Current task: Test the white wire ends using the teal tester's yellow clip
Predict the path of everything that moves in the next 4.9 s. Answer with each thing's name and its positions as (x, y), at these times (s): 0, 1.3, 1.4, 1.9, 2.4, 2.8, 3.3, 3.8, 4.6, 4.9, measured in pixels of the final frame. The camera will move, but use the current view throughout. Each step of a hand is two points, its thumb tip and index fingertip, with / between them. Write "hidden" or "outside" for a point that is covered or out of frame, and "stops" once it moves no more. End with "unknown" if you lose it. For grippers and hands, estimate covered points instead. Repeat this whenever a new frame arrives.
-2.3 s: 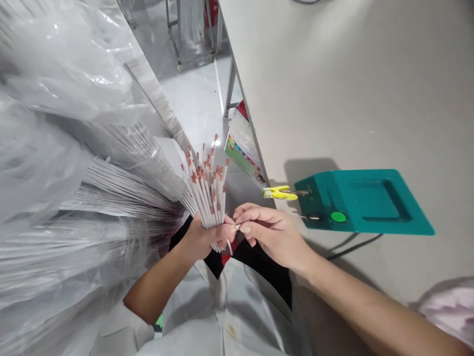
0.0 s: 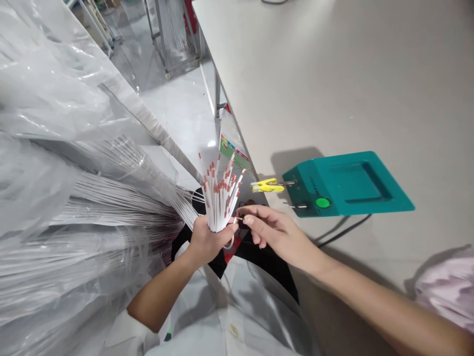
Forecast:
bundle of white wires: (219, 204) (234, 173) (236, 174) (231, 175) (213, 185) (213, 191) (214, 192) (198, 194) (206, 195) (200, 191)
left hand: (238, 226)/(237, 226) (257, 195)/(252, 184) (257, 196)/(252, 184) (252, 197)/(248, 184) (237, 211)/(234, 209) (233, 218)/(232, 215) (232, 214)/(230, 214) (220, 210)/(221, 214) (230, 211)/(227, 216) (224, 203)/(222, 209)
right hand: (241, 219)/(238, 220) (283, 182)/(286, 192) (281, 182)/(286, 190) (270, 191)/(268, 170) (240, 210)/(231, 204) (232, 208)/(230, 210) (224, 202)/(220, 202) (221, 198)/(227, 209) (236, 206)/(236, 212) (235, 209)/(234, 214)

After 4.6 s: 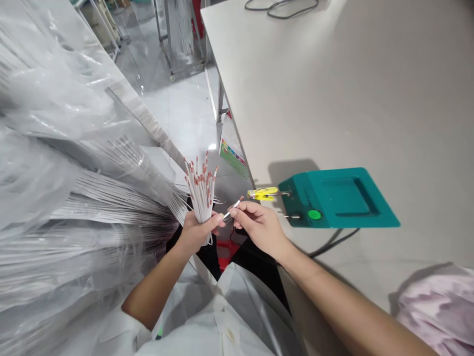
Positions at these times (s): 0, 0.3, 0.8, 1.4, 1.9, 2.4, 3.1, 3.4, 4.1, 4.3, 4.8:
bundle of white wires: (202, 198) (197, 193) (203, 198) (204, 203) (204, 204) (203, 213) (207, 212) (202, 206) (210, 212) (210, 219) (204, 213)
left hand: (224, 215)/(222, 219) (219, 206)/(217, 212) (223, 212)/(225, 212) (223, 222)/(223, 228) (222, 230)/(221, 233) (220, 243)/(221, 243) (226, 232)/(226, 239) (222, 223)/(224, 229) (226, 233)/(225, 235) (226, 238)/(227, 239) (229, 236)/(228, 236)
right hand: (230, 209)/(230, 216) (229, 212)/(228, 217) (226, 214)/(222, 214) (223, 215)/(220, 221) (231, 228)/(224, 216) (224, 239)/(221, 240) (229, 230)/(224, 228) (240, 232)/(232, 231) (233, 229)/(227, 234) (228, 236)/(233, 243) (240, 235)/(233, 228)

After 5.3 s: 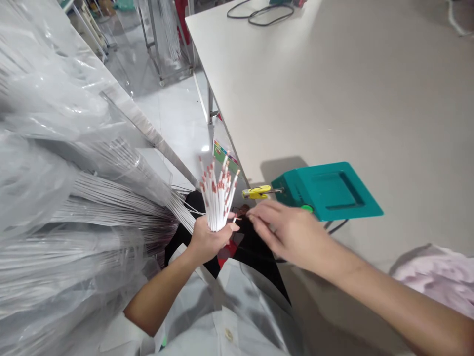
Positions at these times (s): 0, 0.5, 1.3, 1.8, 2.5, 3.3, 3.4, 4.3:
bundle of white wires: (218, 205) (218, 184) (224, 182) (217, 186) (210, 200) (214, 206) (218, 206) (200, 206)
left hand: (236, 224)/(234, 216) (239, 205)/(238, 190) (248, 202)/(242, 188) (241, 205)/(236, 192) (234, 227)/(232, 203) (230, 229)/(228, 227) (233, 233)/(230, 232) (221, 218)/(221, 224)
right hand: (254, 216)/(249, 219) (273, 190)/(267, 190) (269, 191)/(265, 188) (258, 201)/(255, 179) (232, 220)/(227, 217) (225, 221)/(219, 217) (224, 221)/(222, 225) (226, 224)/(218, 221)

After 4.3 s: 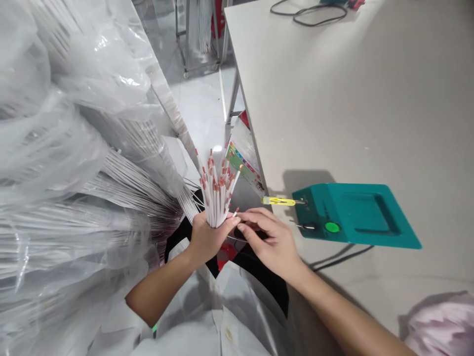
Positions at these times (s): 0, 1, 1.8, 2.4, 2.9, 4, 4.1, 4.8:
bundle of white wires: (217, 202) (219, 201) (218, 211) (223, 216) (218, 212) (220, 212) (221, 211) (233, 191)
left hand: (238, 218)/(236, 223) (235, 225)/(231, 232) (239, 233)/(236, 239) (236, 227)/(233, 241) (236, 222)/(239, 229) (237, 230)/(236, 232) (238, 229)/(237, 230) (251, 213)/(249, 197)
right hand: (242, 225)/(234, 220) (248, 234)/(237, 235) (241, 229)/(239, 231) (244, 231)/(236, 229) (249, 227)/(246, 221) (245, 230)/(244, 233) (248, 224)/(241, 224) (300, 202)/(286, 198)

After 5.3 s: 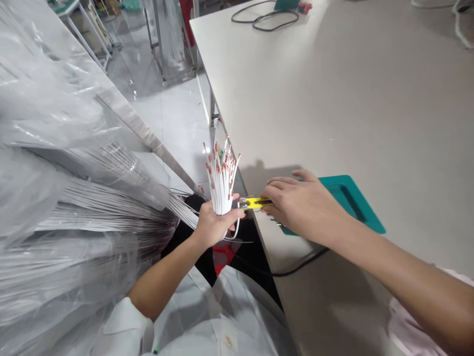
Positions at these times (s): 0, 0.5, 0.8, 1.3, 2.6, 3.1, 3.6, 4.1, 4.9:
bundle of white wires: (222, 188) (230, 192) (224, 194) (202, 203) (217, 210) (207, 228) (197, 231) (204, 220) (212, 222)
left hand: (244, 212)/(239, 196) (244, 213)/(239, 200) (239, 216)/(234, 202) (226, 226)/(226, 230) (228, 237)/(225, 233) (216, 257)/(211, 255) (210, 258)/(204, 258) (217, 246)/(214, 245) (222, 251)/(219, 246)
right hand: (265, 202)/(270, 204) (264, 206)/(261, 196) (258, 210)/(257, 193) (229, 227)/(223, 221) (219, 229)/(220, 232) (213, 243)/(207, 243) (216, 243)/(212, 241) (214, 239)/(208, 236) (211, 240)/(210, 241)

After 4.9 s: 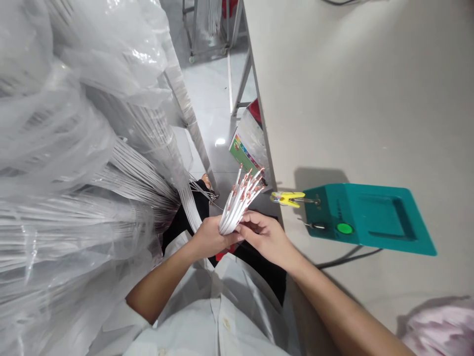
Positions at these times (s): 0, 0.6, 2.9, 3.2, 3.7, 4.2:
bundle of white wires: (236, 208) (227, 217) (181, 203) (183, 206) (160, 216) (167, 217)
left hand: (244, 237)/(239, 232) (236, 244)/(229, 246) (198, 228)/(195, 236) (204, 225)/(200, 230) (183, 230)/(183, 239) (190, 233)/(188, 241)

